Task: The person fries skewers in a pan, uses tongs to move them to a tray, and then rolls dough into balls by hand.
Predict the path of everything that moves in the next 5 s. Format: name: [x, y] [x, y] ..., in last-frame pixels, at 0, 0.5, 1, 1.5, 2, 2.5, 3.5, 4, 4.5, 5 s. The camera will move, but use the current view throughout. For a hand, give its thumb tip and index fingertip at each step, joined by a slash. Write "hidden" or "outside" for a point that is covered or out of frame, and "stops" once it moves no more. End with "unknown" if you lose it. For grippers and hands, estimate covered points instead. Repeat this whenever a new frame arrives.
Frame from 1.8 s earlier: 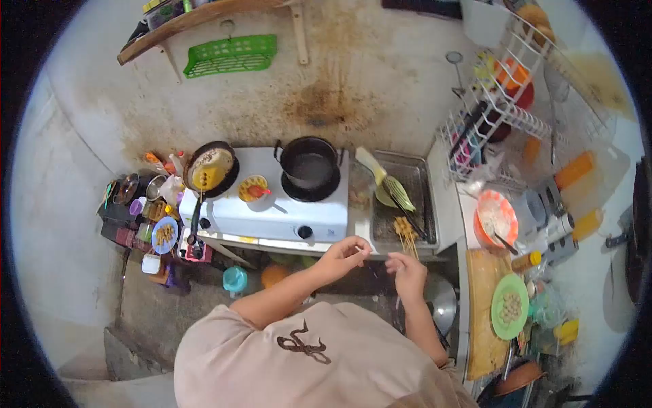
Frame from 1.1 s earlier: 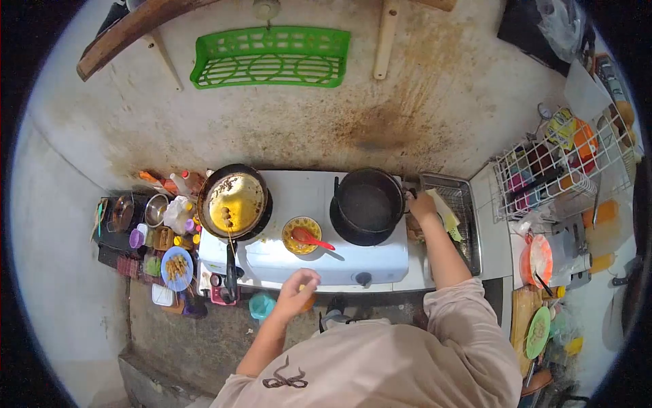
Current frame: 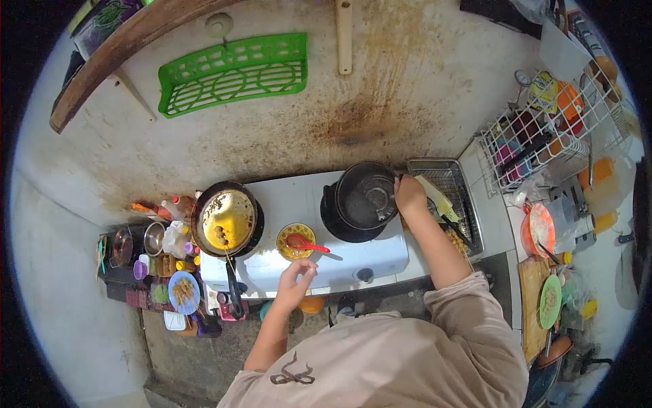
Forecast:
black two-handled pot: [367, 196] [375, 197] [377, 196] [377, 196] [383, 197] [380, 196] [373, 193] [370, 194] [372, 194] [358, 199]
left hand: [313, 271]/[314, 268] [310, 276]/[309, 273] [287, 257]/[287, 258] [287, 218]/[288, 213] [330, 195]/[316, 194] [343, 197]/[324, 191] [323, 183]/[321, 198] [324, 191]/[323, 193] [329, 189]/[329, 187] [324, 186]/[323, 176]
right hand: [398, 177]/[403, 184] [411, 186]/[419, 184] [441, 187]/[445, 190] [481, 218]/[482, 213] [419, 194]/[426, 193] [413, 192]/[421, 192] [409, 189]/[417, 192] [404, 190]/[412, 189] [405, 189]/[413, 188] [394, 192]/[402, 191]

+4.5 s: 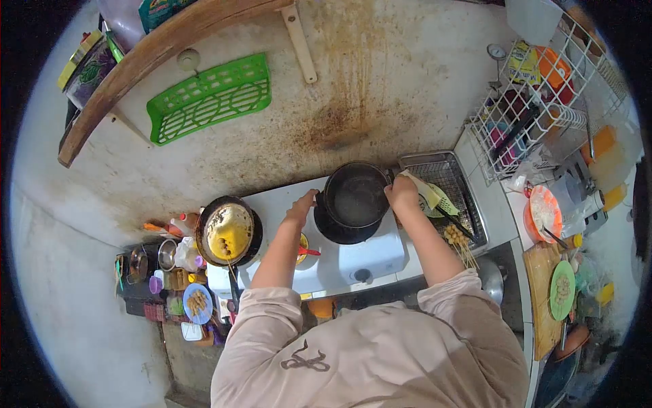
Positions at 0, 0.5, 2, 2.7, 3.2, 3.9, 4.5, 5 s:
black two-handled pot: [358, 195] [345, 201] stops
left hand: [314, 194]/[317, 192] [308, 192]/[307, 182] [301, 177]/[292, 178] [288, 177]/[294, 172] [467, 282]/[476, 248] [487, 343]/[489, 348] [385, 373]/[387, 373] [252, 404]/[249, 403]
right hand: [387, 187]/[397, 185] [378, 191]/[387, 189] [380, 187]/[390, 187] [429, 189]/[426, 183] [476, 266]/[465, 270] [562, 329]/[567, 326] [493, 327]/[493, 325] [274, 342]/[277, 340]

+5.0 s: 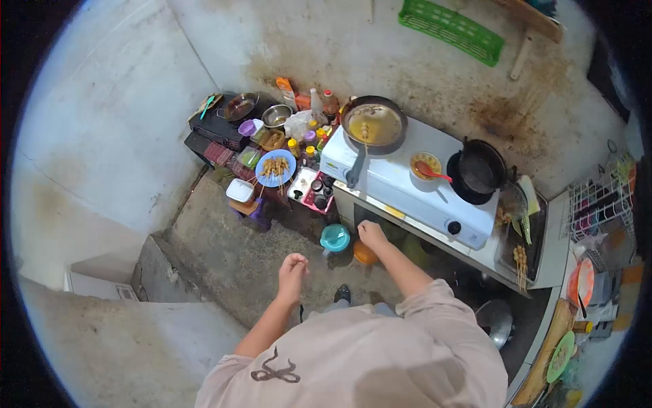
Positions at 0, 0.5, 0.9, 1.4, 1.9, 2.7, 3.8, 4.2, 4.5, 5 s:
left hand: [304, 264]/[303, 260] [273, 227]/[274, 224] [259, 194]/[262, 194] [262, 190]/[264, 191] [263, 189]/[266, 189] [266, 184]/[268, 183] [259, 186]/[262, 186] [272, 180]/[275, 180] [346, 172]/[350, 179] [361, 164]/[357, 169]
right hand: [360, 226]/[361, 228] [347, 180]/[354, 183] [349, 174]/[353, 178] [348, 178]/[350, 180] [347, 180]/[352, 180] [349, 177]/[354, 180] [344, 179]/[347, 181] [337, 181]/[348, 182] [346, 201]/[350, 206] [357, 224]/[356, 226]

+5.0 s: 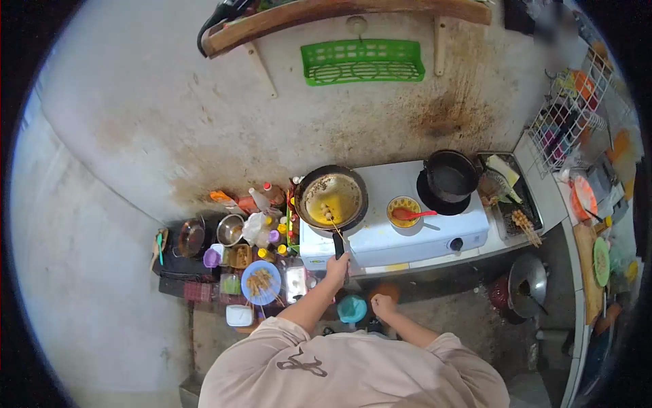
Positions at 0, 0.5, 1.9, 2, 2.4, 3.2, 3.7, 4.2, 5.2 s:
frying pan with black handle: [332, 198] [311, 203] [290, 173] [290, 173] [290, 174] [318, 187] [340, 200] stops
bamboo skewer with dough balls: [330, 217] [306, 226] [275, 201] [276, 202] [276, 202] [300, 219] [321, 218] [317, 222] [335, 219]
left hand: [349, 253]/[347, 260] [315, 274]/[314, 279] [272, 252]/[270, 253] [273, 253]/[270, 254] [273, 252]/[271, 254] [296, 259]/[292, 266] [324, 263]/[320, 268] [329, 262]/[328, 269] [306, 282]/[306, 277]
right hand: [373, 300]/[374, 301] [345, 270]/[349, 269] [341, 270]/[342, 269] [341, 270]/[342, 269] [341, 270]/[343, 269] [354, 273]/[364, 276] [400, 328]/[404, 335] [348, 267]/[354, 264] [356, 240]/[358, 242]

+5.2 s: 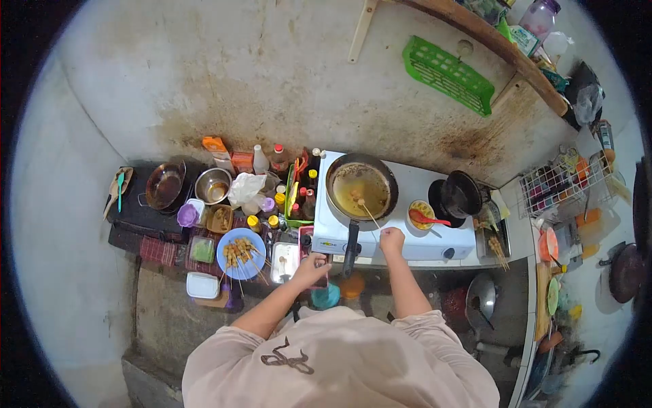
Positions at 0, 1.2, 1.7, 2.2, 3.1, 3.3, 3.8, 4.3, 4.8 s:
black and steel tongs: hidden [496, 236] [496, 236] [496, 236] [499, 227] [507, 226] [503, 221] [450, 210] [449, 216]
left hand: [329, 267]/[323, 260] [462, 321]/[461, 319] [450, 285]/[446, 290] [466, 252]/[464, 254] [488, 253]/[487, 255] [484, 253]/[482, 255] [462, 258]/[464, 262] [381, 297]/[381, 305] [399, 298]/[398, 298]
right hand: [381, 231]/[382, 233] [466, 368]/[465, 367] [488, 317]/[483, 324] [516, 259]/[514, 261] [509, 236]/[513, 233] [515, 238]/[517, 237] [521, 241]/[526, 230] [477, 226]/[477, 212] [478, 215]/[477, 211]

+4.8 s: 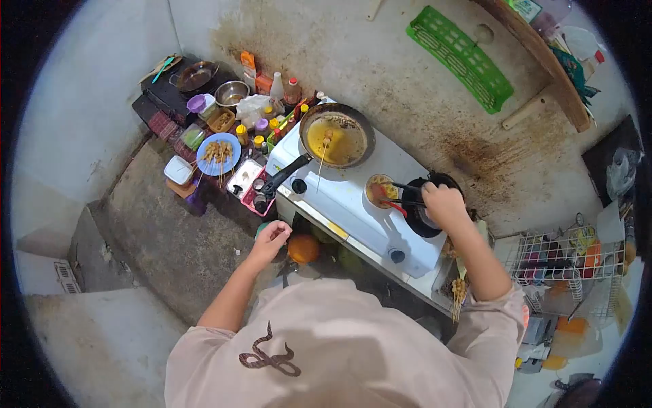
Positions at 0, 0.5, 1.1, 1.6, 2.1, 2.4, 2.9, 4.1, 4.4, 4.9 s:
black and steel tongs: [401, 194] [392, 187] [429, 189] [434, 206] [431, 223] [434, 227] [422, 197] [344, 141] [345, 136] [348, 127]
left hand: [288, 232]/[288, 232] [259, 258]/[260, 258] [261, 255]/[263, 255] [284, 236]/[284, 236] [289, 235]/[290, 235] [293, 234]/[294, 234] [275, 238]/[275, 239] [218, 242]/[220, 243] stops
right hand: [431, 203]/[431, 198] [406, 183]/[405, 179] [455, 209]/[457, 194] [457, 227]/[457, 223] [449, 243]/[445, 242] [449, 248]/[445, 247] [442, 216]/[437, 219] [360, 146]/[366, 138] [358, 142]/[367, 136] [353, 124]/[369, 130]

